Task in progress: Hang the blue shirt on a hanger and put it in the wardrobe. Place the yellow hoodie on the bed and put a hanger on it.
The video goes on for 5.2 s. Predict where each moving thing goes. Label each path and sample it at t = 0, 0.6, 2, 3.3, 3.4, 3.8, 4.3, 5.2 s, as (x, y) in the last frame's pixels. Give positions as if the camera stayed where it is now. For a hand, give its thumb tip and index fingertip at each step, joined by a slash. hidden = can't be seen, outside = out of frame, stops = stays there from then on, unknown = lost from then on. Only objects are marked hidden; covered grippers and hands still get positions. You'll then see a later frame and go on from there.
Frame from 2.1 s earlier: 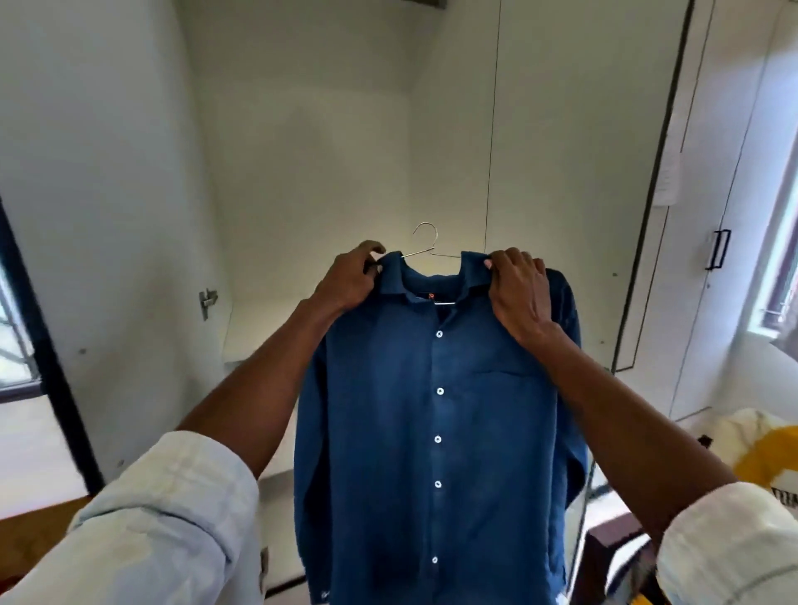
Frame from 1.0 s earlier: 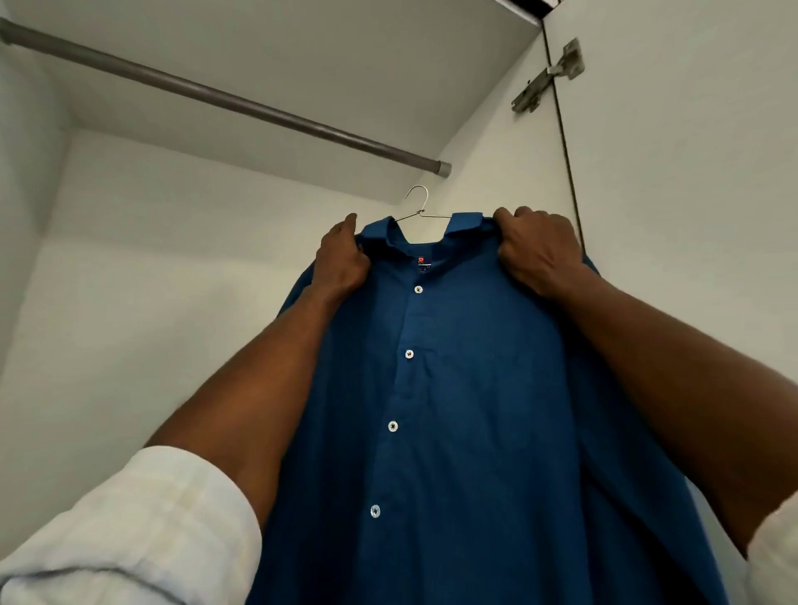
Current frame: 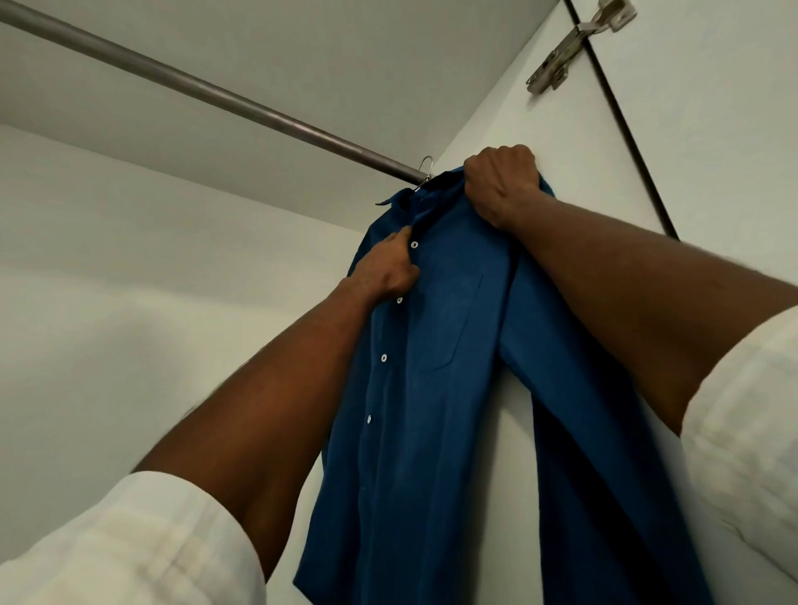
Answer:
blue shirt on wire hanger: (443, 380) (436, 398) outside hidden hidden hidden hidden hidden
left hand: (405, 271)/(410, 233) (395, 278)/(399, 243) outside unknown
right hand: (484, 168)/(486, 181) (459, 201)/(472, 173) unknown

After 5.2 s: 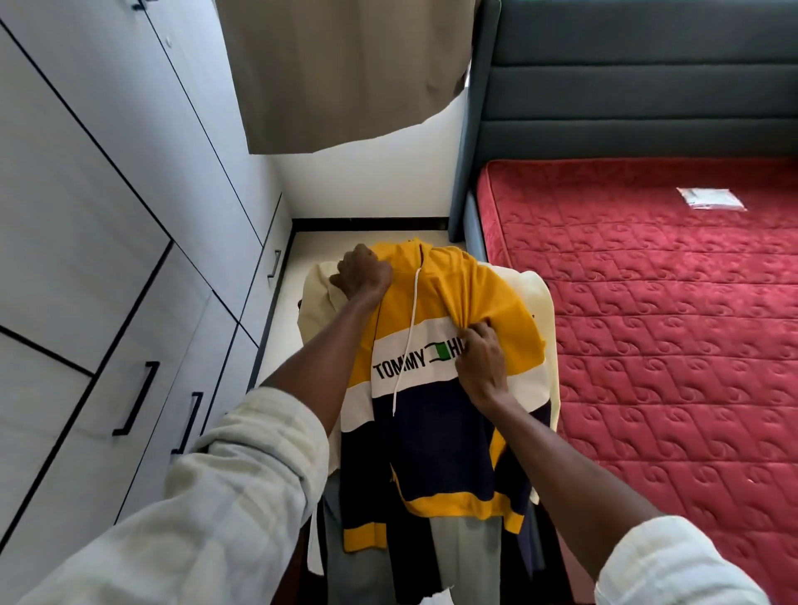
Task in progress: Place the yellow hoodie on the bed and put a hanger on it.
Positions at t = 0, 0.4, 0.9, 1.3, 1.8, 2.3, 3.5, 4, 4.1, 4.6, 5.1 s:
yellow, white and navy hoodie: (436, 374) (430, 397) (419, 441) (452, 540) outside outside hidden outside outside outside outside
left hand: (380, 263)/(376, 264) (421, 299)/(395, 299) (399, 334)/(396, 318) (416, 478)/(393, 516) outside outside unknown
right hand: (469, 348)/(462, 339) (473, 343)/(481, 329) (445, 373)/(445, 369) (535, 487)/(522, 485) outside outside unknown

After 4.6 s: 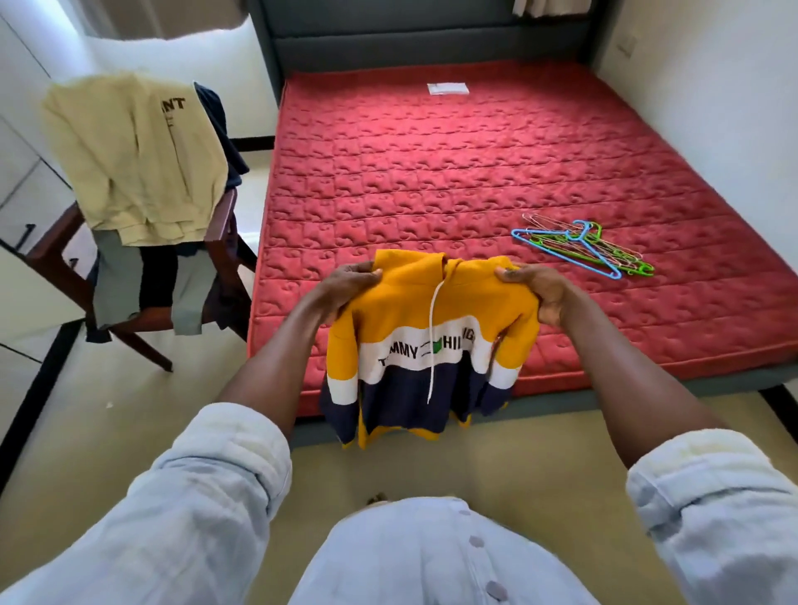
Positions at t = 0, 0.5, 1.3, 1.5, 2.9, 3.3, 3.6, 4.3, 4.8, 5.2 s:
yellow, white and navy hoodie: (428, 346) (474, 368) (446, 300) (447, 307) (446, 322) (446, 322) (446, 321) (451, 315) (438, 318) (438, 318)
left hand: (381, 280)/(385, 269) (419, 307)/(423, 289) (398, 305)/(384, 294) (376, 324)/(380, 314) (427, 347)/(428, 332) (421, 289)/(419, 292) (419, 236)/(406, 239) (434, 255)/(431, 253) (546, 277)/(537, 262) (566, 285)/(559, 271)
right hand: (490, 284)/(490, 287) (522, 296)/(521, 300) (468, 290)/(466, 288) (464, 331)/(460, 317) (489, 338)/(482, 327) (472, 298)/(473, 303) (453, 235)/(461, 242) (457, 259)/(459, 255) (575, 277)/(567, 277) (605, 290)/(599, 288)

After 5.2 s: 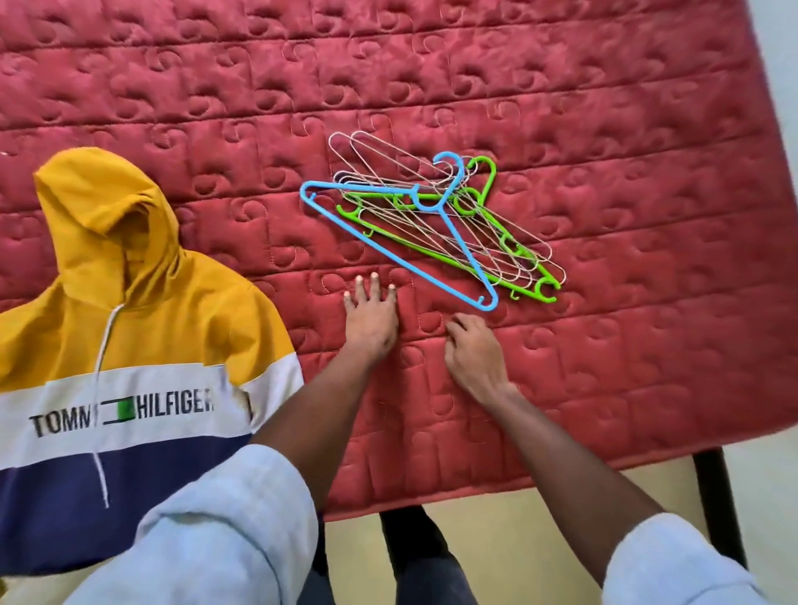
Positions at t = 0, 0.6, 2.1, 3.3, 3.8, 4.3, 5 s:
yellow, white and navy hoodie: (125, 399) (125, 399) (129, 404) (93, 408) (108, 410) (78, 410) (111, 411)
blue plastic hanger: (414, 228) (409, 227) (13, 305) (85, 269) (145, 270) (136, 273) (151, 258)
left hand: (391, 318)/(389, 281) (391, 316)/(390, 280) outside outside/(4, 249) (108, 247)/(113, 264) (72, 259)/(75, 251) (126, 314)/(137, 320)
right hand: (453, 344)/(449, 330) (484, 280)/(482, 268) (132, 272)/(156, 287) (158, 263)/(156, 261) (156, 276)/(184, 247) (85, 264)/(105, 249) (117, 258)/(131, 256)

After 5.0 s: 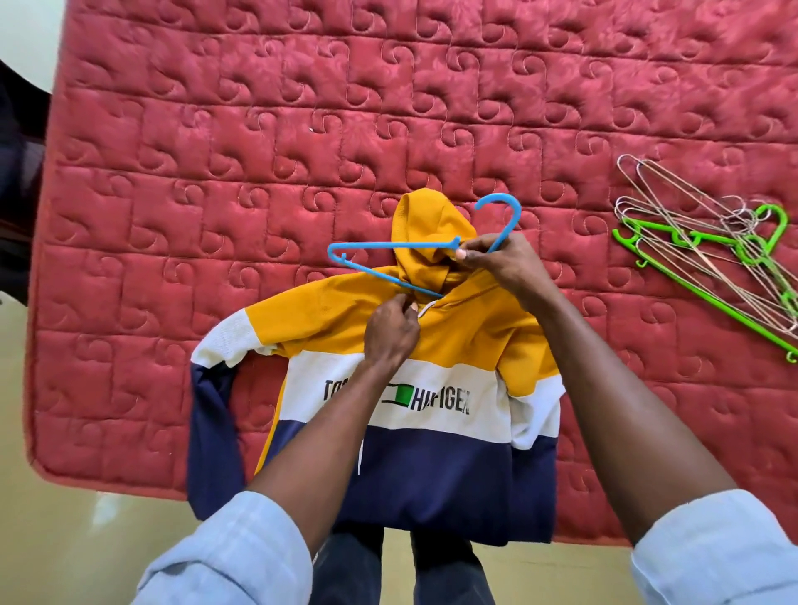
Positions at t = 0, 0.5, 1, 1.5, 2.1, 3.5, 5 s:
yellow, white and navy hoodie: (411, 393) (415, 396) (398, 388) (385, 378) (380, 379) (383, 375) (364, 449)
blue plastic hanger: (449, 253) (463, 247) (457, 257) (456, 263) (404, 264) (396, 239) (393, 243)
left hand: (414, 302)/(414, 307) (440, 296)/(411, 289) (339, 266)/(343, 251) (313, 242)/(321, 234) (365, 248)/(357, 240) (354, 197)/(351, 173) (327, 254)/(336, 268)
right hand: (457, 253)/(457, 252) (467, 248)/(468, 252) (470, 270)/(465, 267) (471, 282)/(463, 278) (410, 250)/(434, 261) (478, 200)/(481, 183) (416, 193)/(418, 212)

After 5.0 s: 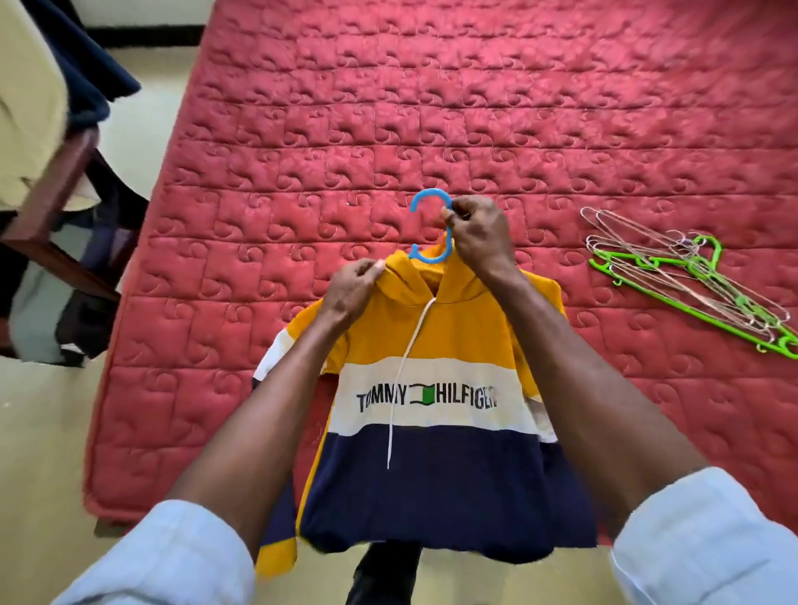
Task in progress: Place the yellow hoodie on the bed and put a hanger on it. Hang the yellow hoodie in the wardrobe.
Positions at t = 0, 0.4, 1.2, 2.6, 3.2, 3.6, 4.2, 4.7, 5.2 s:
yellow, white and navy hoodie: (428, 394) outside hidden hidden hidden hidden hidden hidden hidden
blue plastic hanger: (433, 250) (514, 363) hidden hidden hidden hidden hidden hidden hidden
left hand: (382, 264)/(384, 282) (375, 434)/(359, 410) unknown
right hand: (448, 212)/(449, 226) (569, 279)/(559, 300) unknown

